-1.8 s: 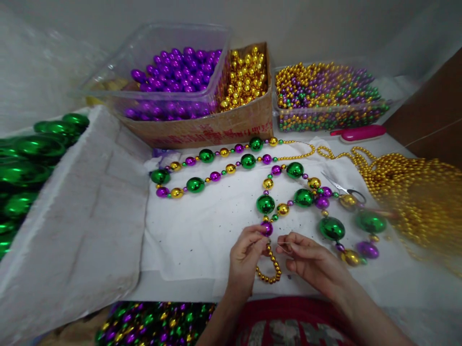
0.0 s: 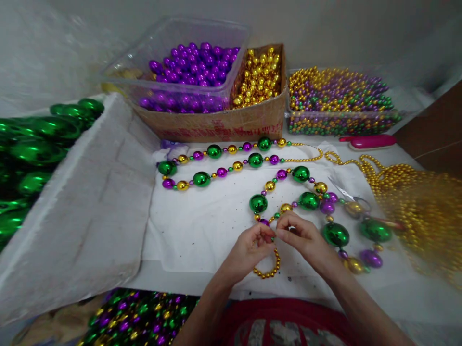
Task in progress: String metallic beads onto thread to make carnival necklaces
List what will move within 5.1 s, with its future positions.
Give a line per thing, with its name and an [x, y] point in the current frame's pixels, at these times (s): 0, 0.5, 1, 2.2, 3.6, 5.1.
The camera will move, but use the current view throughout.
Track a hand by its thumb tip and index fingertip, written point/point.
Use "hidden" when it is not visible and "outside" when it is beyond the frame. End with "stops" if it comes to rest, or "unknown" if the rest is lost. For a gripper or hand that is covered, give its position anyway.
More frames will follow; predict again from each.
green, purple and gold bead necklace: [303, 213] [303, 212] [303, 212] [303, 211] [305, 207] [315, 205]
left hand: [275, 244]/[274, 239] [271, 235]/[270, 238] [275, 241]/[273, 238] [273, 239]/[275, 232] [263, 231]/[259, 241] [294, 219]/[300, 224]
right hand: [277, 231]/[280, 237] [276, 236]/[274, 243] [284, 245]/[281, 250] [282, 233]/[277, 231] [308, 229]/[312, 235] [289, 221]/[287, 214]

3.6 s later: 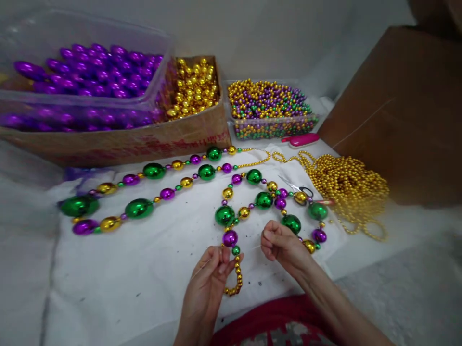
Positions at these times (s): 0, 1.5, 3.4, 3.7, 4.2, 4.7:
green, purple and gold bead necklace: [260, 211] [265, 209] [236, 228] [233, 229] [241, 227] [242, 231]
black-handled scissors: [299, 188] [299, 188] [299, 188] [298, 187] [357, 246] [343, 257]
left hand: [223, 251]/[221, 263] [247, 229]/[253, 232] [199, 223]/[200, 226] [278, 213]/[273, 217] [290, 216]/[285, 223] [298, 225]/[292, 232]
right hand: [266, 232]/[271, 237] [244, 232]/[242, 225] [287, 193]/[282, 190] [303, 196]/[298, 189] [354, 263]/[334, 237] [339, 277]/[316, 259]

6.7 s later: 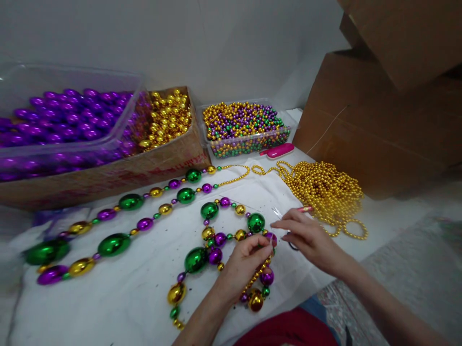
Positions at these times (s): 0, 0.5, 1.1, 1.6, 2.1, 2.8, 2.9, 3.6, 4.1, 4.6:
red lighter: [304, 210] [304, 210] [295, 208] [295, 251] [287, 255] [276, 259] [276, 259] [277, 259] [288, 247] [299, 219]
left hand: [275, 247]/[274, 252] [262, 247]/[262, 243] [258, 249]/[263, 249] [266, 240]/[264, 238] [265, 243]/[263, 237] [265, 246]/[263, 241] [264, 246]/[263, 240] [265, 247]/[264, 241] [262, 247]/[261, 240] [235, 247]/[239, 237]
right hand: [282, 233]/[272, 230] [356, 246]/[349, 241] [297, 211]/[292, 209] [296, 241]/[284, 237] [290, 243]/[278, 262] [274, 249]/[277, 257] [273, 250]/[277, 257] [273, 251]/[277, 256] [291, 236]/[288, 246] [263, 248]/[261, 255]

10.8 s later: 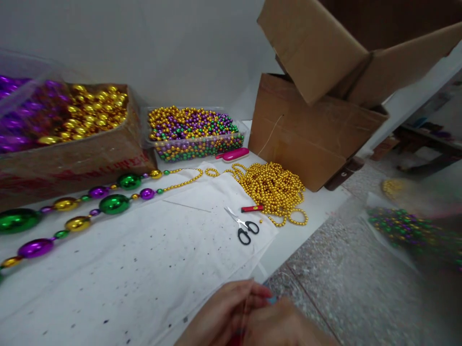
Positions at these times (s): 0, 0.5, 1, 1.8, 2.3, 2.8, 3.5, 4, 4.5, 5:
black-handled scissors: [243, 226] [243, 226] [243, 226] [245, 240] [256, 273] [227, 284] [255, 229] [233, 229] [239, 229] [239, 229]
long strand of small gold beads: [273, 188] [276, 189] [274, 191] [268, 192] [271, 195] [271, 195] [269, 194] [269, 198] [273, 197] [269, 197]
thin piece of thread: hidden hidden hidden outside outside outside outside outside [190, 292] hidden
left hand: [250, 284]/[258, 296] [252, 217]/[255, 218] [253, 221]/[251, 222] [246, 216]/[243, 217] [250, 218]/[248, 222] [253, 221]/[251, 223] [246, 268]/[246, 273] [247, 301]/[249, 304] [253, 304]/[259, 298] [217, 323]/[216, 342]

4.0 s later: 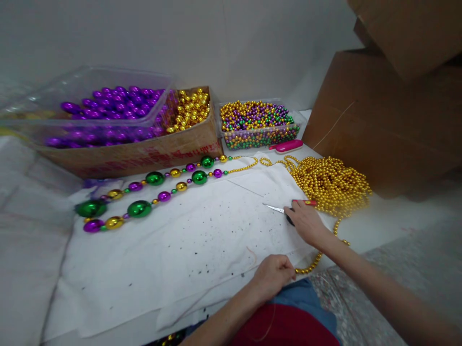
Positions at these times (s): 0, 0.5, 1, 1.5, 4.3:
long strand of small gold beads: [329, 189] [335, 189] [333, 188] [329, 199] [321, 210]
thin piece of thread: [249, 269] [247, 251] hidden hidden hidden
left hand: [293, 277]/[295, 282] [300, 282]/[306, 280] [270, 282]/[268, 296] [240, 321]/[242, 342] [194, 323]/[191, 335]
right hand: [295, 214]/[287, 211] [243, 251]/[247, 248] [389, 289]/[397, 300] [298, 262]/[287, 257] unknown

